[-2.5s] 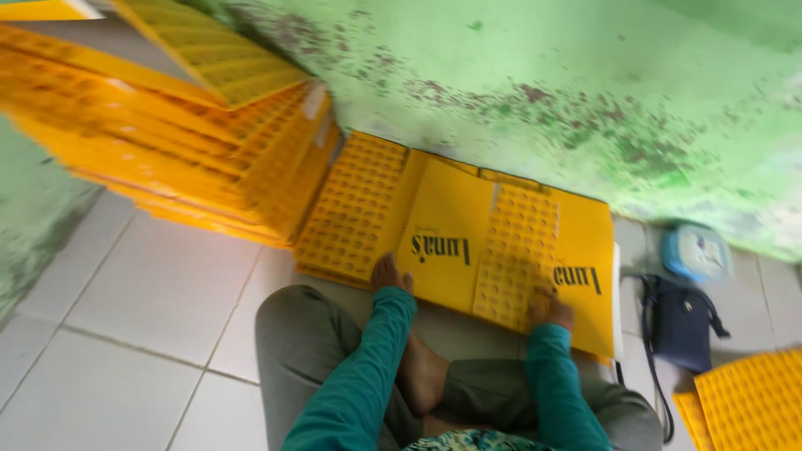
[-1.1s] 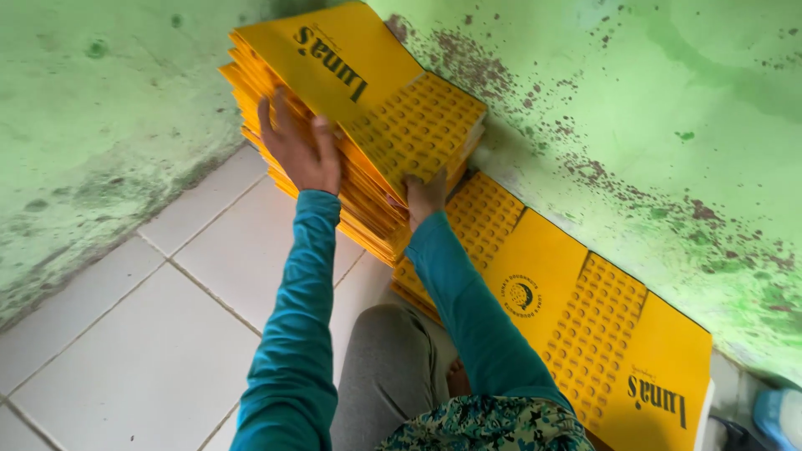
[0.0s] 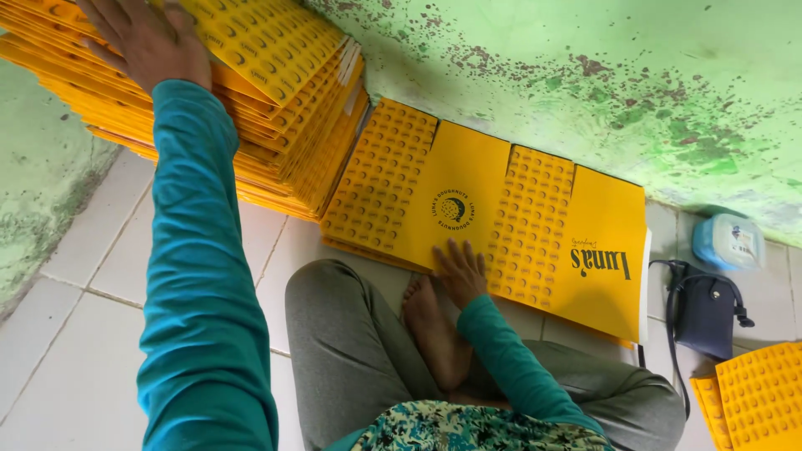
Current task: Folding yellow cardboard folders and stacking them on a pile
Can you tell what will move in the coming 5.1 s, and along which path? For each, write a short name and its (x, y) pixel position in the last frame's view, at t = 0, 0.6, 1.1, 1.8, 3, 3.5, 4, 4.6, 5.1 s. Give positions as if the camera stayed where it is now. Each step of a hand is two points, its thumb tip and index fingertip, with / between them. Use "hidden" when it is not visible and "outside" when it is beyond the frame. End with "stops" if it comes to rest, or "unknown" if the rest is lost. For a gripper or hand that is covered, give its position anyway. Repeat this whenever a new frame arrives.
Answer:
yellow cardboard folder: (232, 31) (335, 40) stops
yellow cardboard folder: (491, 219) (433, 184) (793, 231) (547, 215) (519, 210) (520, 196) (521, 190) (531, 199) (535, 204)
left hand: (166, 6)/outside (420, 237)/(372, 206) (628, 359)/(609, 291) (429, 268)/(433, 264) (416, 250)/(411, 248) (423, 239)/(422, 209) (423, 242)/(424, 209) (402, 227)/(389, 193) (447, 244)/(425, 211)
right hand: (433, 275)/(435, 247) (484, 250)/(482, 237) outside (568, 314)/(576, 320) (473, 270)/(474, 266) (471, 255)/(477, 253) (442, 285)/(449, 255) (625, 314)/(644, 294) (622, 314)/(647, 301)

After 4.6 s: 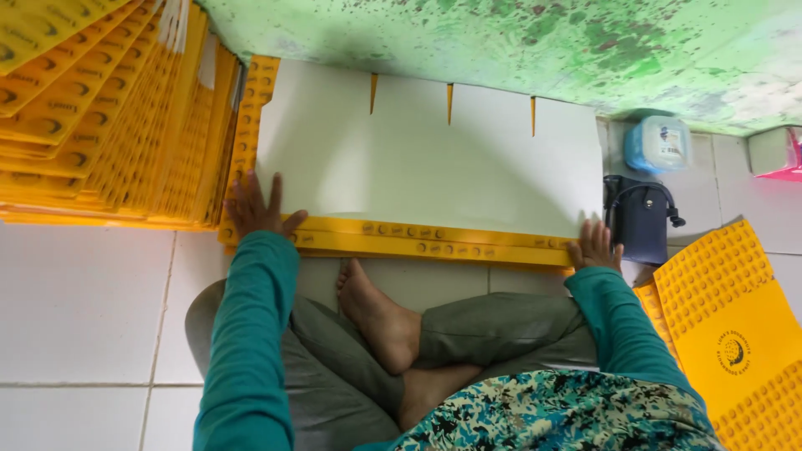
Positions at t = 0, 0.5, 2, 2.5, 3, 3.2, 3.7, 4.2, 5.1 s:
yellow cardboard folder: (426, 163) (423, 162) (416, 162) (392, 168) (383, 168) (382, 165) (385, 157) (386, 159) (386, 152)
left hand: (309, 209)/(283, 174) (368, 215)/(331, 186) (483, 237)/(491, 212) (461, 233)/(465, 208) (459, 237)/(466, 211) (459, 233)/(465, 207) (447, 230)/(455, 208) (449, 234)/(453, 209) (283, 228)/(237, 199)
right hand: (561, 246)/(577, 221) (561, 242)/(583, 223) (527, 222)/(553, 197) (470, 248)/(463, 219) (482, 181)/(499, 155) (483, 179)/(499, 154) (489, 232)/(496, 204) (471, 238)/(496, 215) (469, 244)/(489, 217)

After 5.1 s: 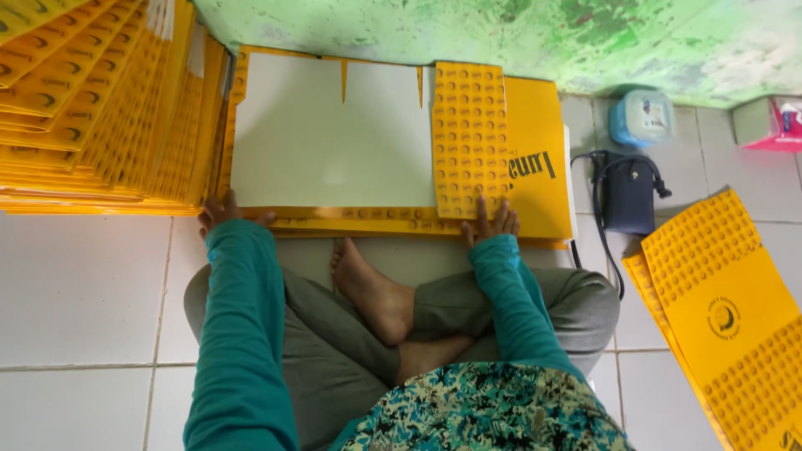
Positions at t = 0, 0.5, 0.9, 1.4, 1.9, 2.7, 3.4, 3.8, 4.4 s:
yellow cardboard folder: (373, 140) (372, 143) (371, 142) (385, 142) (420, 135) stops
left hand: (277, 219)/(230, 193) (268, 208)/(217, 196) (270, 184)/(227, 178) (332, 170)/(316, 166) (383, 212)/(375, 177) (383, 221)/(378, 185) (385, 138)/(357, 115) (396, 190)/(378, 161) (400, 191)/(377, 160)
right hand: (460, 229)/(478, 200) (412, 230)/(413, 205) (358, 237)/(352, 211) (361, 248)/(352, 214) (365, 253)/(363, 224) (393, 243)/(383, 220) (395, 240)/(385, 217) (431, 232)/(430, 220) (448, 226)/(432, 213)

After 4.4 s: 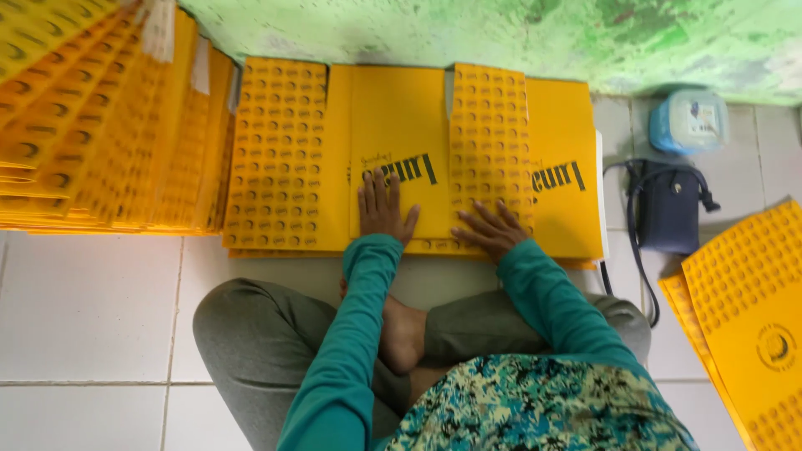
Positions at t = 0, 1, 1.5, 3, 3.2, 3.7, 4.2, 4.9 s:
yellow cardboard folder: (441, 154) (453, 166) (436, 219) outside outside outside outside outside
left hand: (420, 209)/(396, 176) (405, 218)/(366, 192) (365, 227)/(348, 214) outside outside outside outside outside
right hand: (472, 246)/(454, 234) (495, 235)/(496, 216) (509, 238)/(529, 213) (36, 161)/(99, 109) (36, 177)/(104, 131) outside/(42, 130) outside/(76, 102) (310, 258)/(310, 223)

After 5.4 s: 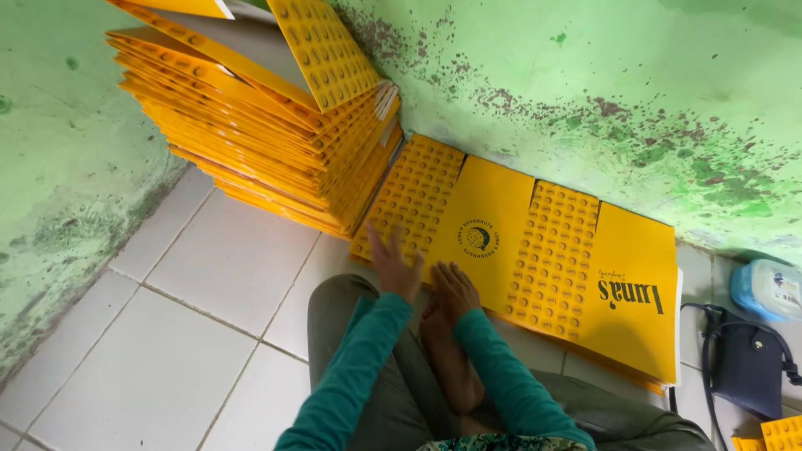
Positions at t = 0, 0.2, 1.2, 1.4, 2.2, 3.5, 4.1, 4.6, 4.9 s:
yellow cardboard folder: (516, 253) (515, 254) (604, 228) (627, 222) (527, 243) (518, 229) (521, 223) (527, 220) (529, 223)
left hand: (416, 248)/(393, 220) (437, 285)/(427, 260) (537, 317)/(564, 282) (505, 283)/(527, 277) (426, 274)/(430, 261) (439, 259)/(438, 231) (438, 260)/(440, 231) (432, 252)/(417, 213) (433, 251)/(414, 213)

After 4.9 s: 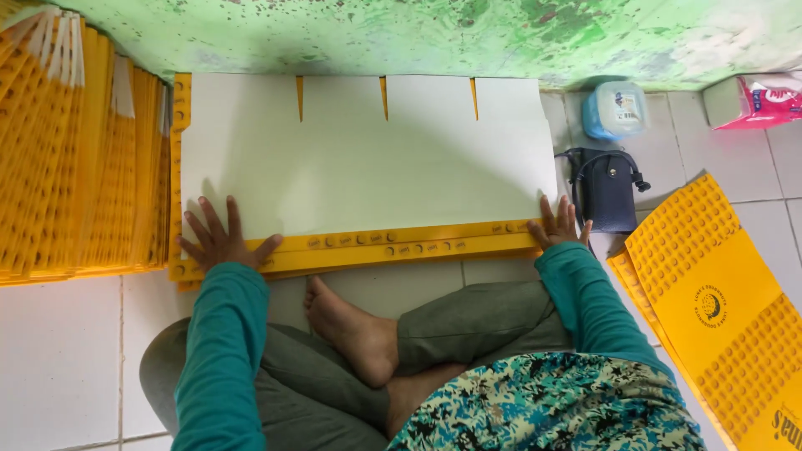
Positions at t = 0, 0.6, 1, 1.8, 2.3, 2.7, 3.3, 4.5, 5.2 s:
yellow cardboard folder: (370, 160) (371, 166) (369, 165) (366, 166) (350, 167) (344, 168) (341, 173) (332, 179) (365, 159)
left hand: (279, 237)/(230, 200) (450, 232)/(444, 196) (486, 221)/(481, 190) (425, 201)/(433, 193) (429, 207)/(414, 183) (429, 227)/(429, 200) (432, 228)/(432, 200) (269, 242)/(193, 222) (323, 208)/(298, 207)
right hand: (526, 223)/(540, 198) (528, 221)/(544, 198) (529, 221)/(552, 196) (499, 213)/(508, 185) (450, 242)/(434, 226) (449, 228)/(456, 196) (444, 177)/(459, 148) (324, 273)/(313, 248) (327, 276)/(316, 246)

